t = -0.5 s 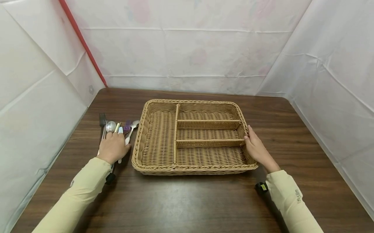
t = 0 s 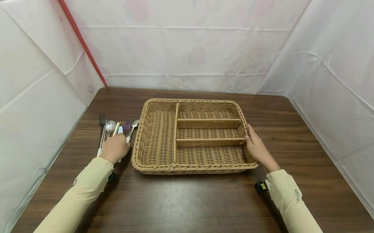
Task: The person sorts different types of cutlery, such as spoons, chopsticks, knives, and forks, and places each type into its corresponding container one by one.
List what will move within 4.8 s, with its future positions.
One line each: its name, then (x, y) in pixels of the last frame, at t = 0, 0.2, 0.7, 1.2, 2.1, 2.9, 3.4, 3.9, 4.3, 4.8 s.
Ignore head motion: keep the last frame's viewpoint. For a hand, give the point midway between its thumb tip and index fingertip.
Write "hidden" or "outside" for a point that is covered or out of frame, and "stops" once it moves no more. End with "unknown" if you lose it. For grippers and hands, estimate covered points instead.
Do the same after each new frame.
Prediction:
spoon with white bunny handle: (128, 138) (128, 138) (125, 135) (121, 130) (135, 126) (160, 129) (168, 134) (178, 137) (188, 140) (202, 143)
left hand: (119, 144) (118, 145) (114, 144) (109, 140) (123, 134) (144, 135) (153, 139) (163, 141) (174, 144) (185, 147)

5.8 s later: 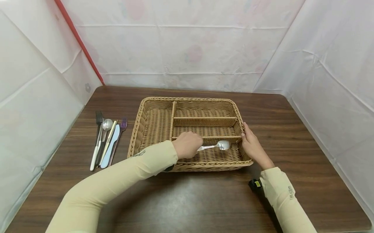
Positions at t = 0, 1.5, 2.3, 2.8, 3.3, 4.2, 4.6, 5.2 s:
spoon with white bunny handle: (205, 148) (205, 155) (201, 158) stops
left hand: (190, 149) (197, 159) (192, 143) (149, 124) (129, 127) (113, 140) (110, 142) (110, 142)

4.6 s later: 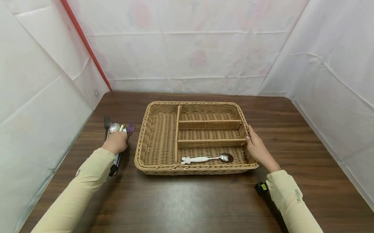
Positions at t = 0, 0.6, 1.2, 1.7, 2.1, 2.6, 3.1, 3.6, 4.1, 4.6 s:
purple metal fork: (124, 143) (126, 143) (124, 138) (123, 128) (131, 121) (145, 118) (155, 116) (167, 115) (178, 113) (184, 110)
left hand: (118, 145) (118, 145) (116, 143) (113, 131) (121, 123) (136, 120) (147, 117) (161, 115) (172, 112) (177, 110)

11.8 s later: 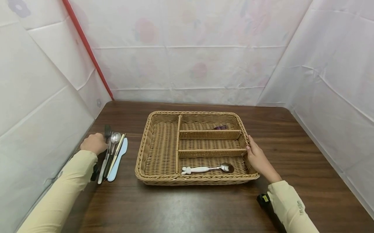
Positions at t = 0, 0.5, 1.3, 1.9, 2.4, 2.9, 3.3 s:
dark metal fork: (105, 146) (104, 146) (104, 144) (103, 139) (111, 131) (134, 120) (157, 114)
left hand: (98, 147) (97, 148) (97, 147) (97, 140) (107, 131) (129, 119) (152, 115)

